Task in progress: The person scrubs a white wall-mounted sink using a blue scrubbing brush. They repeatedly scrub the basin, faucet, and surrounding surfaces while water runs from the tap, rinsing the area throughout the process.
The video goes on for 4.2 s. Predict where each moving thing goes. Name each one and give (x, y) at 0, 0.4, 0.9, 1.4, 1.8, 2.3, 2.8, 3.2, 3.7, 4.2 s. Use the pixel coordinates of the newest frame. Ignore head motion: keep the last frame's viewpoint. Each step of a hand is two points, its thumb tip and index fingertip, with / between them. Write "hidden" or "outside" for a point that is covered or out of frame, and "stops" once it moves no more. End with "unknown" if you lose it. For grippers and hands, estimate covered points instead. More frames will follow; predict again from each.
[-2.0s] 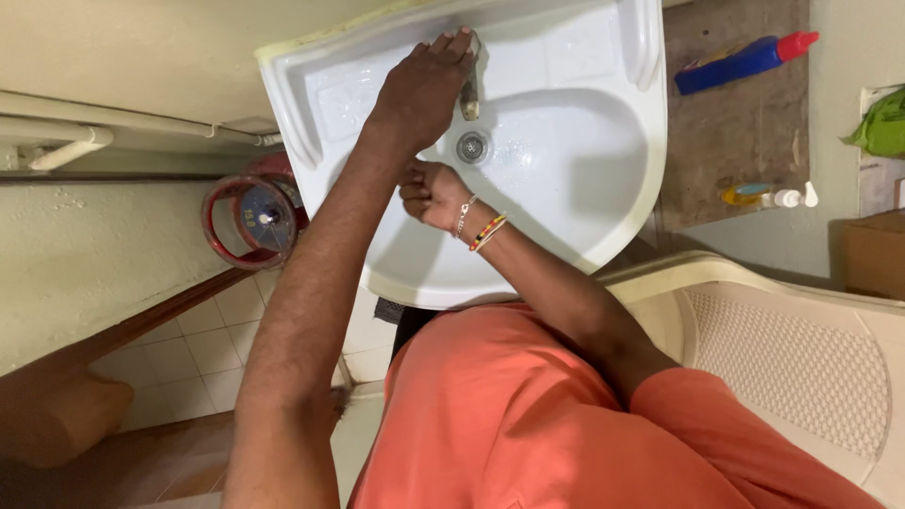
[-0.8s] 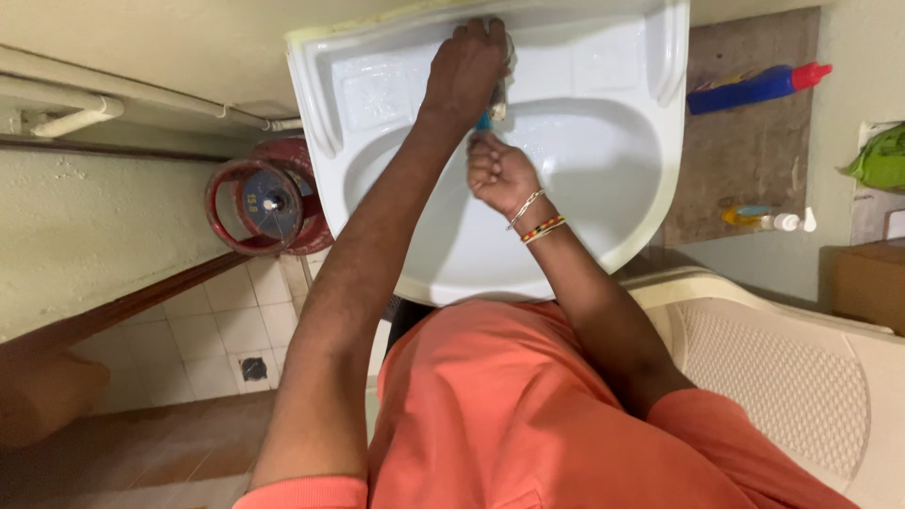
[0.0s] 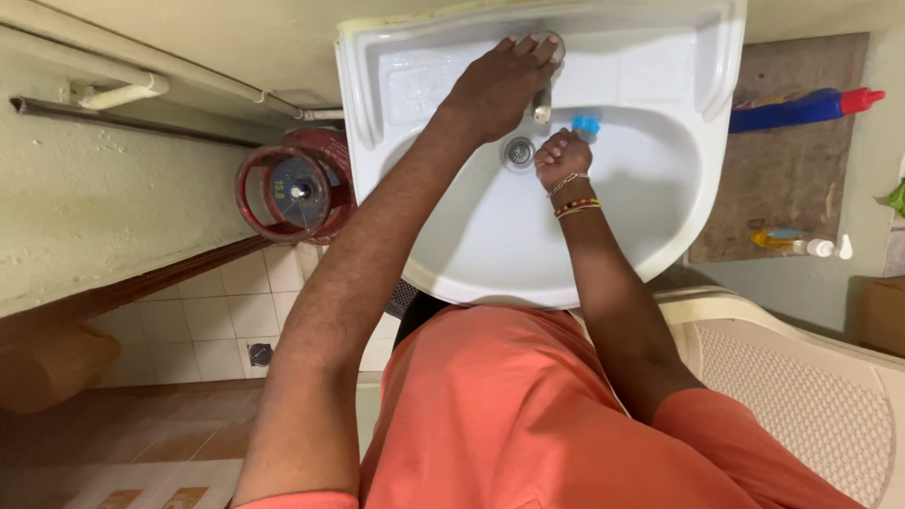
blue scrubbing brush: (581, 131) (538, 157) (486, 188) (433, 219) (439, 226) (446, 235) (518, 241) (568, 191) (596, 145) (539, 153)
right hand: (548, 128)/(552, 137) (501, 142)/(511, 150) (425, 213)/(430, 213) (453, 223)/(449, 219) (450, 211)/(450, 208) (480, 236)/(478, 237) (537, 246)/(545, 254) (581, 198)/(570, 188) (602, 163)/(606, 169) (559, 154)/(563, 158)

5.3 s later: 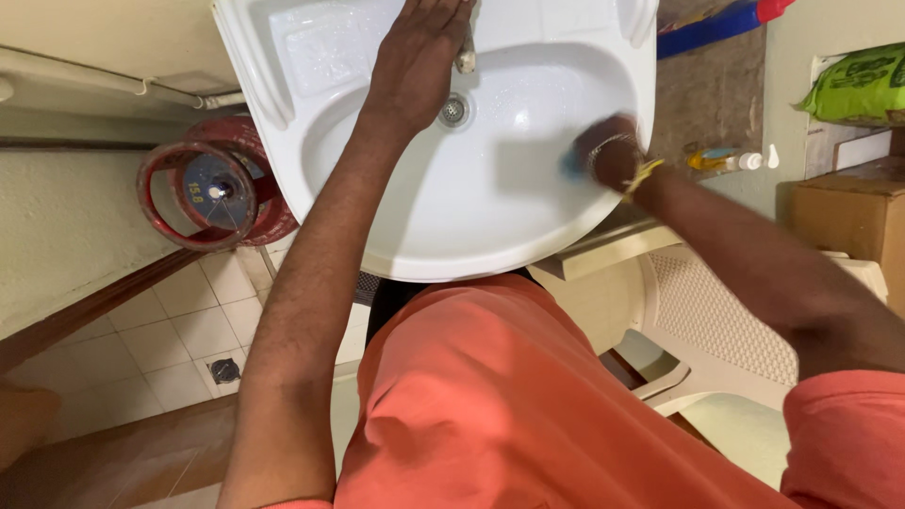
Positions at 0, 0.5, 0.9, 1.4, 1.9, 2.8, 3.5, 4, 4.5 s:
blue scrubbing brush: (573, 164) (488, 205) (422, 237) (418, 238) (399, 207) (369, 206) (472, 175) (485, 179) (484, 217)
left hand: (445, 39)/outside (454, 32)/(463, 4) (446, 36)/outside (439, 33)/outside (425, 39)/outside (429, 41)/outside (442, 38)/outside (438, 45)/outside (427, 42)/outside
right hand: (546, 180)/(585, 182) (387, 211)/(409, 218) (438, 231)/(455, 235) (438, 229)/(449, 237) (413, 212)/(424, 215) (386, 203)/(397, 208) (479, 189)/(486, 194) (490, 193)/(497, 199) (486, 216)/(506, 218)

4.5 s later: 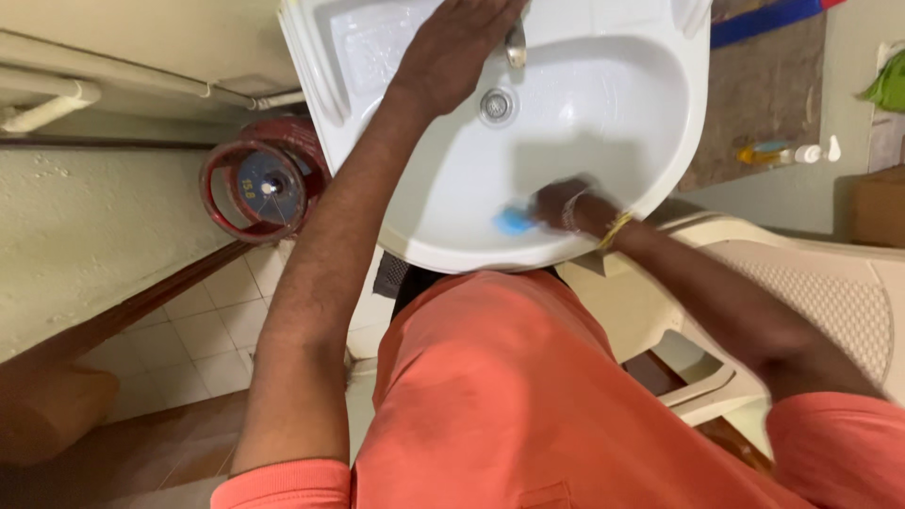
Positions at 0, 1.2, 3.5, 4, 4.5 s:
blue scrubbing brush: (519, 218) (570, 194) (500, 202) (508, 194) (525, 194)
right hand: (521, 217)/(541, 218) (563, 189)/(585, 194) (518, 204)/(529, 209) (525, 199)/(525, 199) (619, 169)/(623, 172)

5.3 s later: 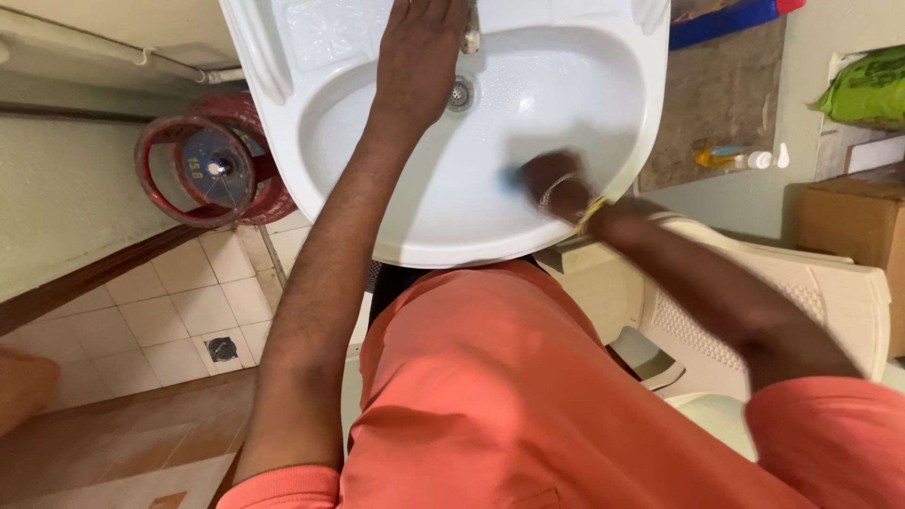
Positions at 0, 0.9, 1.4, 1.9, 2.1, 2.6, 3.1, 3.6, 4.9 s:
blue scrubbing brush: (513, 178) (565, 82) (605, 48) (605, 40) (596, 45) (581, 52) (577, 54) (572, 59) (529, 54)
left hand: (437, 41)/outside (435, 26)/outside (440, 22)/outside (430, 32)/outside (431, 34)/outside (421, 49)/outside (431, 55)/outside (433, 57)/outside (440, 60)/outside
right hand: (530, 180)/(533, 184) (569, 101)/(558, 113) (605, 53)/(610, 54) (598, 50)/(612, 53) (596, 49)/(611, 58) (587, 52)/(589, 59) (581, 59)/(581, 66) (576, 64)/(583, 69) (536, 58)/(533, 69)

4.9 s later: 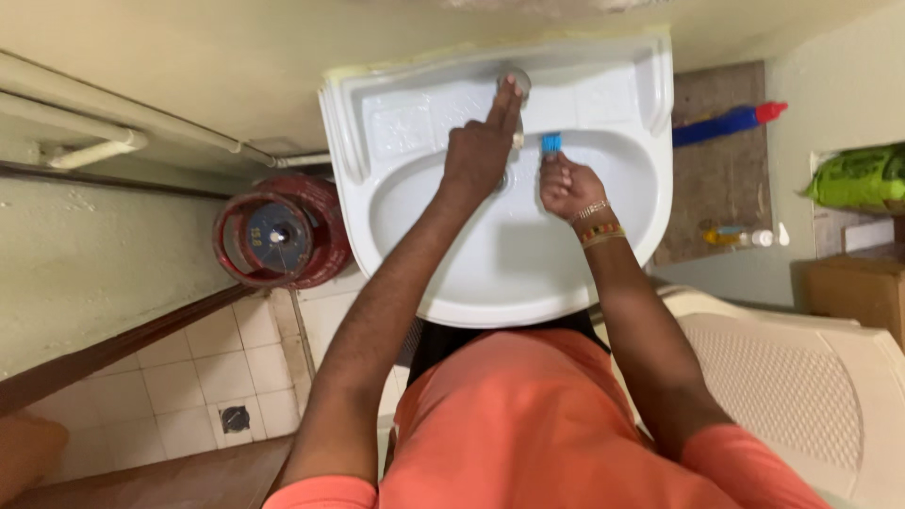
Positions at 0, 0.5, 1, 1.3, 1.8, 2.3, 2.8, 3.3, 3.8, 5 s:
blue scrubbing brush: (552, 147) (555, 144) (553, 155) (568, 154) (549, 157) (544, 149) (532, 150) (556, 147) (525, 122) (528, 115)
right hand: (557, 151)/(555, 159) (565, 148)/(564, 155) (559, 155)/(561, 161) (573, 156)/(577, 161) (553, 156)/(560, 162) (547, 150)/(549, 155) (538, 152)/(542, 159) (562, 162)/(558, 176) (538, 137)/(544, 151) (542, 133)/(547, 138)

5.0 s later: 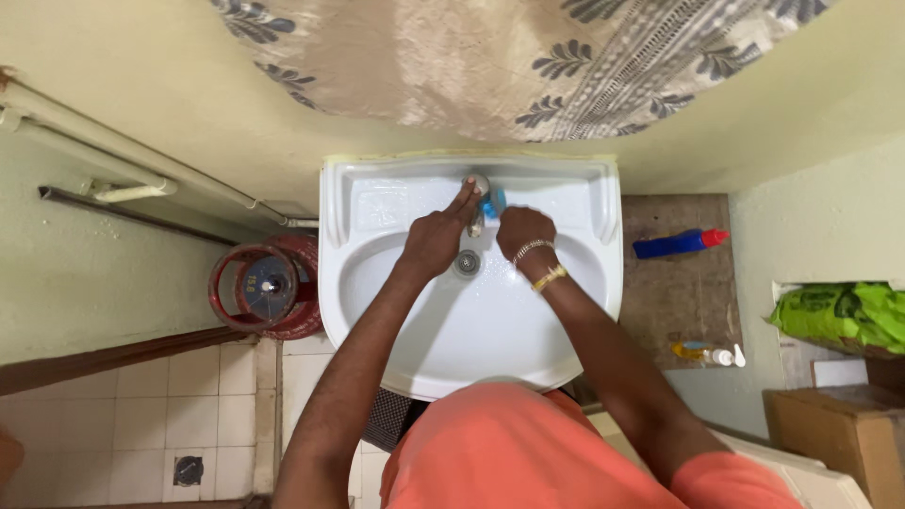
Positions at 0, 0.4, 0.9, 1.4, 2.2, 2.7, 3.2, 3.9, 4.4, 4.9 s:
blue scrubbing brush: (495, 206) (580, 205) (569, 211) (495, 196) (425, 295) (446, 224) (449, 216) (449, 216) (401, 201) (389, 196)
left hand: (445, 232)/(477, 192) (447, 240)/(469, 192) (446, 241)/(473, 193) (452, 239)/(473, 194) (438, 310)/(450, 313) (443, 231)/(438, 247) (450, 233)/(444, 244) (451, 233)/(447, 243) (396, 222)/(393, 222) (389, 221)/(387, 222)
right hand: (506, 223)/(510, 228) (582, 225)/(585, 231) (576, 231)/(578, 236) (497, 215)/(509, 227) (463, 319)/(463, 304) (507, 229)/(468, 203) (505, 231)/(467, 200) (503, 230)/(467, 199) (499, 236)/(464, 201) (496, 238)/(462, 201)

